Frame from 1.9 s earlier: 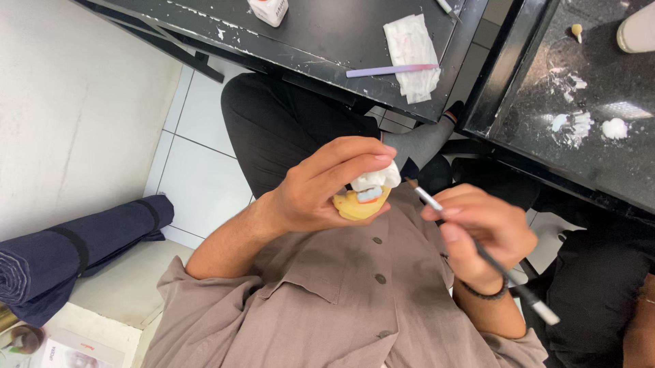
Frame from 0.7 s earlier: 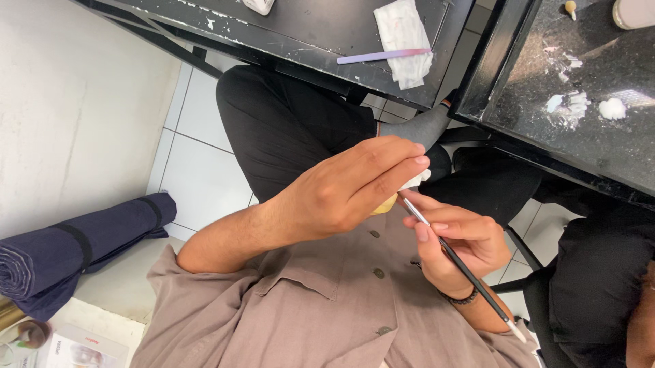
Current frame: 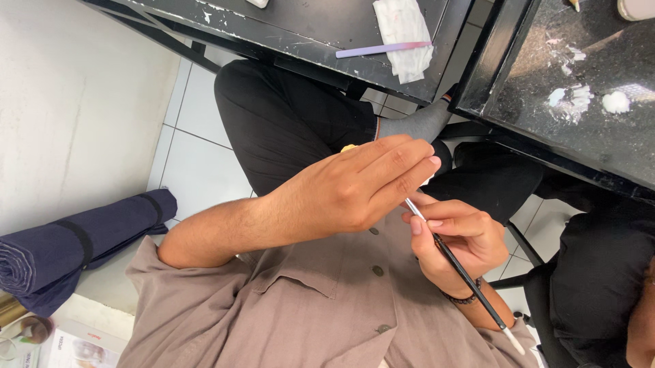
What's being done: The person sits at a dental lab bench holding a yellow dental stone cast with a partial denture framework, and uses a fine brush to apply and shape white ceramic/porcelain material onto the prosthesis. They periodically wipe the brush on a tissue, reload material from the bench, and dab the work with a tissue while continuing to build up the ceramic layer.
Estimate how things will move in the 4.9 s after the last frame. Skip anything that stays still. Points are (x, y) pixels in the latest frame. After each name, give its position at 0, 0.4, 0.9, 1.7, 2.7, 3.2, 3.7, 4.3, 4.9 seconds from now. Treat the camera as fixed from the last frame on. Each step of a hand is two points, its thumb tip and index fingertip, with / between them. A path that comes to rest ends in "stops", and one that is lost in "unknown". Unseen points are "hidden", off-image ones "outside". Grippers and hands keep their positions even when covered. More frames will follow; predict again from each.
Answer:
yellow dental cast: (349, 149) (375, 218) (373, 223) (384, 233) (393, 186) (380, 173) (380, 196) (388, 193) (413, 114)
white dental cast: (427, 181) (405, 196) (400, 204) (412, 219) (407, 224) (404, 226) hidden hidden outside
fine black-handled brush: (462, 271) (470, 281) (465, 291) (477, 293) (476, 207) (465, 209) (461, 213) (466, 212) (643, 201)
left hand: (401, 186)/(423, 154) (407, 215)/(417, 172) (401, 215)/(416, 182) (404, 206)/(435, 195) (417, 220)/(449, 235) (379, 227)/(400, 204) unknown
right hand: (415, 216)/(437, 218) (441, 239)/(459, 237) (425, 245)/(442, 245) (442, 247)/(460, 249) (423, 177)/(376, 169) (395, 180)/(375, 162) (398, 179)/(379, 156) (410, 175)/(393, 152) (617, 155)/(623, 152)

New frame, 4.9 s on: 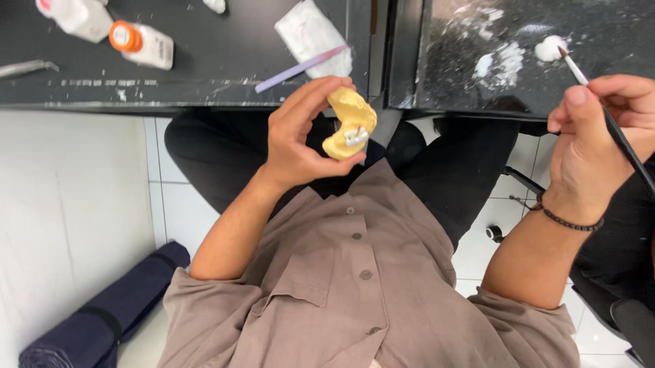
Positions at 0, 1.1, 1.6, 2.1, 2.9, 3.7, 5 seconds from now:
yellow dental cast: (351, 123) (341, 84) (341, 82) (341, 77) (346, 147) (344, 165) (383, 192)
fine black-handled brush: (617, 134) (643, 115) (646, 115) (650, 104) outside outside (508, 271)
left hand: (361, 150)/(341, 79) (351, 110)/(331, 34) (352, 111)/(330, 34) (355, 105)/(334, 32) (360, 177)/(336, 98) (359, 194)/(334, 116) (385, 212)/(372, 154)
right hand: (577, 93)/(583, 87) (601, 87)/(582, 104) (601, 88)/(584, 102) (597, 75)/(578, 90) (618, 49)/(601, 59) (635, 39)/(618, 44) (438, 231)/(449, 232)

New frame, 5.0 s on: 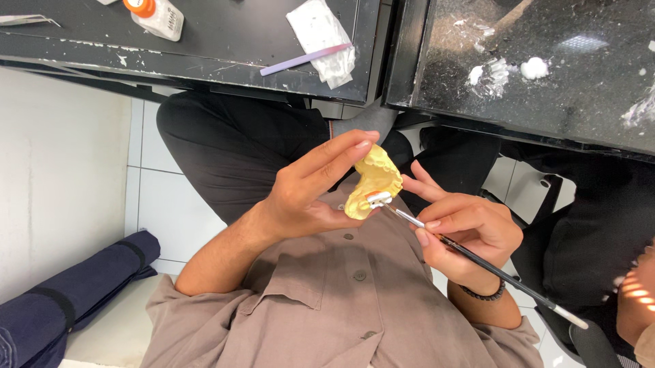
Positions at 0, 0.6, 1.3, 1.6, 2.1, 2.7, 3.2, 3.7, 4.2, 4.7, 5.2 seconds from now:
fine black-handled brush: (484, 265) (486, 268) (488, 269) (489, 269) (488, 268) (487, 271) (487, 271) (489, 273) (486, 269) (511, 258) (503, 266)
left hand: (373, 205)/(369, 142) (373, 207)/(369, 144) (372, 208)/(369, 144) (371, 202)/(369, 145) (368, 202)/(368, 145) (368, 204)/(368, 143) (369, 204)/(368, 142) (368, 203)/(367, 141) (369, 206)/(367, 142) (365, 218)/(364, 139) (369, 221)/(363, 139)
right hand: (421, 226)/(433, 225) (420, 225)/(432, 225) (420, 224)/(431, 225) (415, 221)/(429, 222) (414, 220)/(425, 222) (414, 222)/(427, 222) (413, 222)/(425, 222) (414, 221)/(427, 221) (411, 221)/(425, 221) (449, 220)/(459, 218) (445, 227)/(458, 220)

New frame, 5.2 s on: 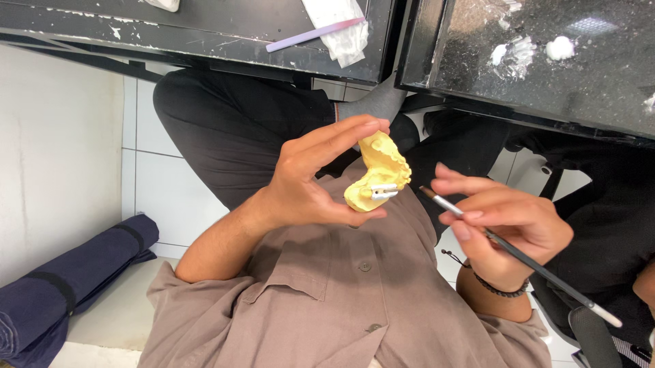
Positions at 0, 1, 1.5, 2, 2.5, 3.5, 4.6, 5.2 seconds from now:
fine black-handled brush: (520, 256) (514, 259) (515, 260) (515, 261) (514, 262) (515, 264) (518, 261) (544, 253)
left hand: (381, 208)/(379, 122) (375, 201)/(391, 139) stops
right hand: (459, 215)/(474, 208) (426, 212)/(442, 222) (427, 211)/(440, 220) (426, 211)/(439, 221) (428, 212)/(441, 222) (425, 215)/(439, 224) (438, 214)/(457, 227) (481, 203)/(495, 207)

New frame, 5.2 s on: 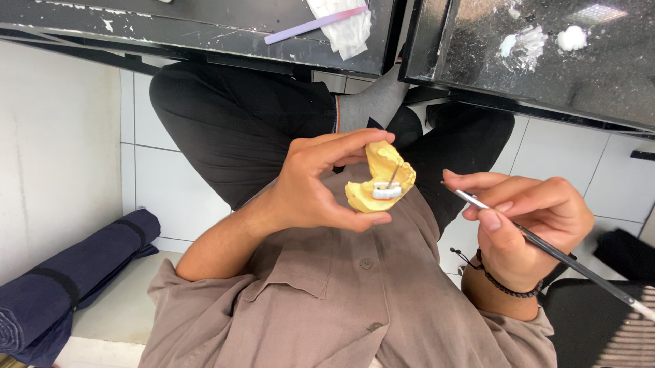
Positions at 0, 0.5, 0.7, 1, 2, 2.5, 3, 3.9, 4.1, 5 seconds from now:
fine black-handled brush: (553, 252) (529, 232) (523, 233) (516, 230) (497, 264) (519, 230) (535, 222) (418, 214) (414, 217) (430, 211)
left hand: (383, 215)/(386, 131) (380, 217)/(396, 150) (379, 215)/(399, 152) (377, 204)/(397, 151) (387, 223)/(376, 137) (386, 192)/(361, 135) (386, 197)/(366, 122) (336, 142)/(407, 146) (338, 138)/(407, 149) (342, 152)/(400, 144)
right hand: (488, 201)/(502, 205) (465, 200)/(477, 196) (450, 198)/(461, 200) (448, 198)/(457, 198) (450, 228)/(460, 222) (472, 200)/(480, 195) (495, 184)/(498, 181) (388, 189)/(396, 187) (387, 192)/(390, 194) (380, 201)/(406, 178)

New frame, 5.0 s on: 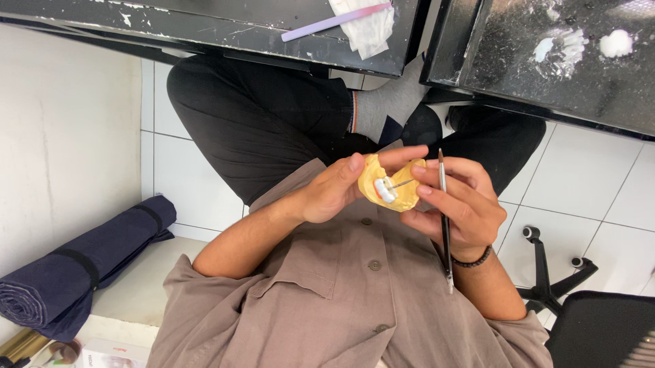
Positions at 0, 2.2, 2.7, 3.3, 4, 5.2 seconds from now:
yellow dental cast: (391, 184) (308, 115) (292, 120) (310, 130) (336, 154) (369, 140)
fine black-handled brush: (445, 221) hidden (373, 51) (415, 66) (575, 147) (631, 160)
left hand: (356, 156)/(417, 149) (284, 153)/(294, 69) (270, 161)/(277, 72) (336, 170)/(286, 116) (352, 171)/(330, 173) (348, 172)/(359, 89)
right hand: (393, 207)/(421, 185) outside (366, 52)/(362, 26) (399, 51)/(395, 46) (556, 110)/(559, 106) (606, 112)/(611, 119)

